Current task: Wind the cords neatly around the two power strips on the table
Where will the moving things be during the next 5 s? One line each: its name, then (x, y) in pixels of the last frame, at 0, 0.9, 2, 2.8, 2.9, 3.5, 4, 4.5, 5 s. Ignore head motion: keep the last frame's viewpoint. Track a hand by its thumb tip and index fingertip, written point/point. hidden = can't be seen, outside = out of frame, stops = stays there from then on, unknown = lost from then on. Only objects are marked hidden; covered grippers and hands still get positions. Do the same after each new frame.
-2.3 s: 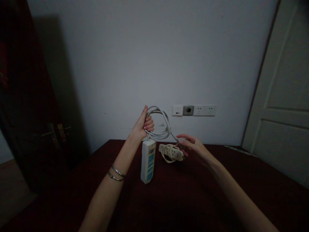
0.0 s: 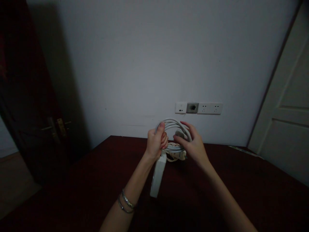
white power strip with blue sockets and grey cord: (158, 175) (157, 179) (150, 180) (159, 175) (158, 171) (159, 160) (160, 140) (152, 129) (161, 132)
left hand: (163, 122)/(159, 140) (149, 117)/(148, 133) (157, 119)/(162, 134) (161, 125)/(168, 125) (149, 123)/(163, 123) (162, 154)/(165, 150) (163, 137)/(159, 134) (152, 135)/(150, 126) (162, 143)/(161, 130)
right hand: (175, 136)/(179, 123) (168, 149)/(168, 142) (175, 153)/(169, 137) (188, 116)/(184, 125) (189, 111)/(184, 120) (198, 107)/(194, 114) (197, 127)/(194, 131) (205, 135)/(206, 145) (184, 160)/(186, 163)

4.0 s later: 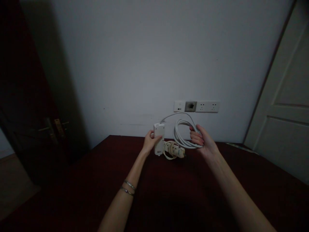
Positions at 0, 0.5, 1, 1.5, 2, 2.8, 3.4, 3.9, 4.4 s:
white power strip with blue sockets and grey cord: (159, 139) (152, 128) (161, 131) (179, 136) (162, 131) (172, 133) (172, 136) (166, 135) (163, 134)
left hand: (162, 136)/(158, 133) (152, 134)/(149, 125) (161, 141)/(160, 129) unknown
right hand: (195, 126)/(193, 129) (204, 133)/(205, 143) (183, 157)/(186, 161) (173, 136)/(177, 143) (185, 126)/(190, 133) (177, 130)/(178, 136) (174, 134)/(180, 136) (175, 139)/(177, 134) (176, 140)/(172, 138)

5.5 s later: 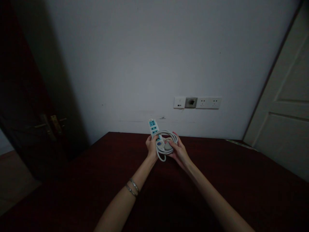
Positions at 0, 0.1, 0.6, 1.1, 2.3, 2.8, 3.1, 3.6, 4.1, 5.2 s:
white power strip with blue sockets and grey cord: (156, 134) (156, 135) (161, 135) (162, 136) (157, 149) (156, 152) (156, 154) (157, 156) (157, 157) (156, 161)
left hand: (158, 136)/(157, 135) (157, 137)/(156, 136) (163, 141)/(164, 137) (160, 133)/(166, 138) (160, 146)/(159, 146) unknown
right hand: (170, 141)/(173, 132) (169, 142)/(173, 133) (172, 142)/(175, 135) (173, 144)/(172, 142) (181, 147)/(179, 149) (180, 148)/(178, 149) (181, 149)/(179, 150) (179, 152)/(177, 153) (181, 152)/(178, 151) (170, 162)/(174, 162)

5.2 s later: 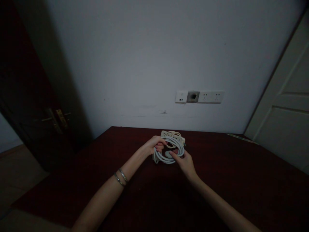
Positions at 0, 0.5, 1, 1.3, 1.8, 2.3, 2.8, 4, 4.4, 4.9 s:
white power strip with blue sockets and grey cord: (157, 151) (158, 151) (155, 150) (156, 149) (157, 145) (156, 146) (157, 148) (155, 146) (157, 140) (160, 139)
left hand: (166, 145)/(163, 142) (169, 145)/(165, 142) (167, 144)/(167, 141) (166, 140)/(169, 135) (167, 144)/(167, 147) (158, 148)/(158, 149) (152, 147)/(152, 146) (148, 149)/(152, 147) (152, 150)/(155, 146) (160, 143)/(162, 142)
right hand: (171, 152)/(175, 153) (174, 151)/(176, 143) (172, 154)/(171, 153) (170, 154)/(171, 151) (170, 153)/(172, 154) (161, 155)/(163, 158) (160, 156)/(156, 157) (156, 151)/(155, 149) (158, 156)/(160, 147) (164, 157)/(162, 144)

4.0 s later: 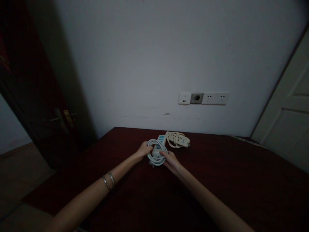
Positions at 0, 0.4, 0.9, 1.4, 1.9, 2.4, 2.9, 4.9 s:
white power strip with blue sockets and grey cord: (158, 147) (160, 142) (164, 141) (174, 140) (179, 141) (182, 139) (212, 137) (243, 151)
left hand: (151, 150)/(155, 148) (155, 151)/(159, 148) (163, 144)/(165, 144) (173, 142)/(174, 142) (175, 142)/(176, 143) (179, 140)/(179, 142) (163, 132)/(167, 136) (158, 139)/(160, 140)
right hand: (159, 153)/(158, 150) (161, 158)/(163, 149) (168, 158)/(165, 146) (174, 146)/(172, 144) (176, 147)/(177, 144) (178, 145)/(178, 142) (210, 141)/(207, 141) (245, 152)/(250, 157)

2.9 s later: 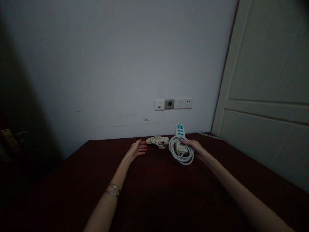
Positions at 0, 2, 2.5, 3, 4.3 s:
white power strip with blue sockets and grey cord: (181, 139) (205, 146) stops
left hand: (141, 140)/(146, 143) (138, 148)/(140, 148) stops
right hand: (181, 142)/(179, 142) (208, 146)/(211, 149) (207, 145)/(208, 144) (187, 132)/(187, 127) (162, 144)/(163, 138)

